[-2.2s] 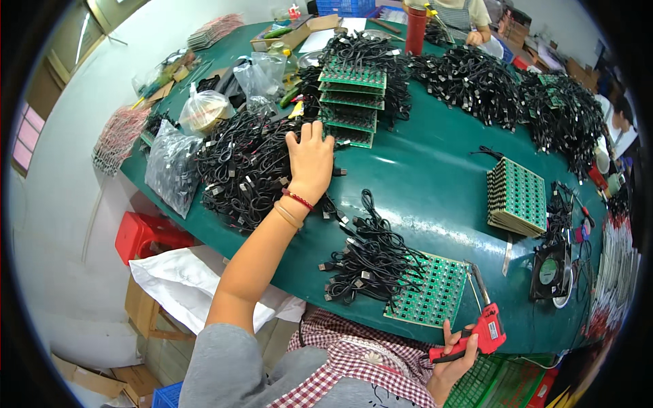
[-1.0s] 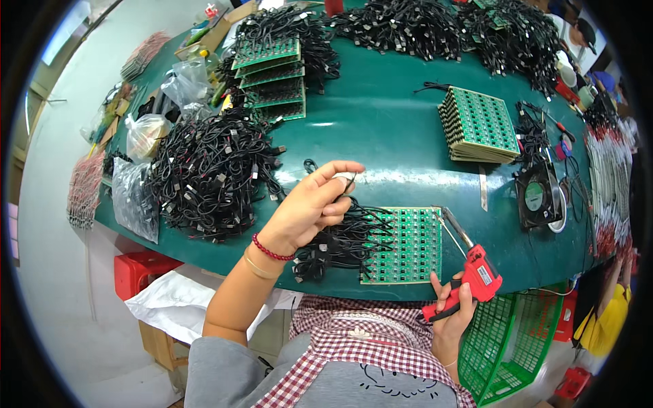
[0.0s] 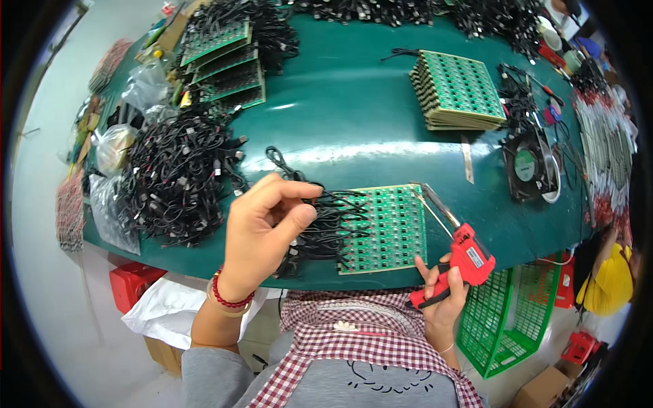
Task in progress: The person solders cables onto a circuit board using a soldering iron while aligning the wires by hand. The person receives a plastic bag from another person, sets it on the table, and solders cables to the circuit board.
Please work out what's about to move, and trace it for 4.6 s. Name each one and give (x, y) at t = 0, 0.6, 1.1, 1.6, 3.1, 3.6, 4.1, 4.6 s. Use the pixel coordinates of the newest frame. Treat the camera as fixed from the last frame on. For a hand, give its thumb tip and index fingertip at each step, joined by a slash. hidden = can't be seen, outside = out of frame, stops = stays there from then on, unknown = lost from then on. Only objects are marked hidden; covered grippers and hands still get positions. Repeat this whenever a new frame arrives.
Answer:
red soldering gun: (469, 254) (472, 256) (466, 289) (448, 304) (455, 308) stops
black USB cable: (301, 226) (306, 238) stops
left hand: (312, 210)/(316, 192) (366, 239)/(369, 230) (361, 248)/(363, 243) (363, 245)/(365, 241) stops
right hand: (455, 267)/(446, 258) (457, 271)/(451, 259) (454, 306)/(446, 289) (430, 318)/(426, 315) (434, 322)/(432, 305) (431, 324)/(426, 321) (426, 328)/(421, 325) (429, 325)/(422, 326)

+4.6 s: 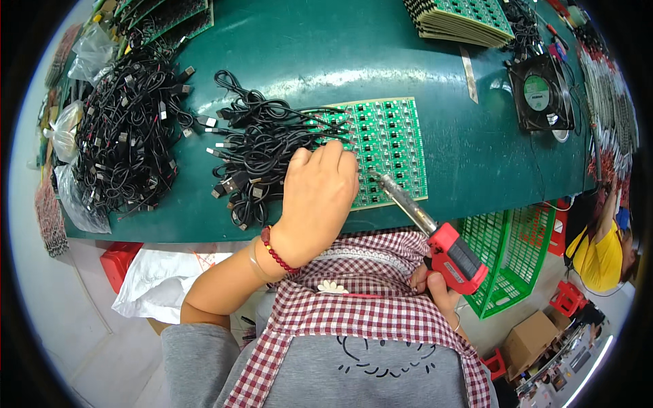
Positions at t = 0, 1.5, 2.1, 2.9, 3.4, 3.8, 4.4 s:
red soldering gun: (455, 257) (484, 192) (486, 188) (510, 212) (509, 230) (506, 223) (504, 223)
black USB cable: hidden (170, 109) (231, 114) (285, 176) (269, 187) (260, 182) (261, 178)
left hand: (347, 174)/(347, 171) (146, 68)/(147, 51) (214, 85)/(218, 66) (288, 138)/(304, 110) (349, 163)/(357, 145) (341, 160)/(347, 144) (340, 159)/(343, 146)
right hand: (430, 273)/(421, 273) (475, 204)/(457, 189) (477, 200)/(458, 186) (499, 225)/(482, 203) (496, 241)/(481, 220) (492, 237)/(475, 216) (490, 236)/(475, 216)

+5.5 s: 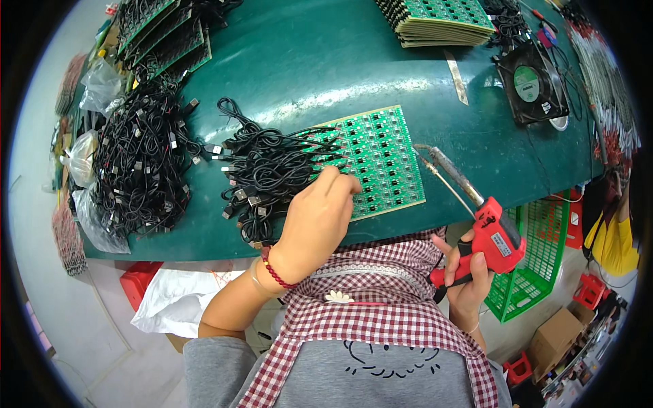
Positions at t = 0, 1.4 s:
red soldering gun: (496, 235) (465, 258)
right hand: (480, 252)/(468, 234) (442, 280)/(434, 266)

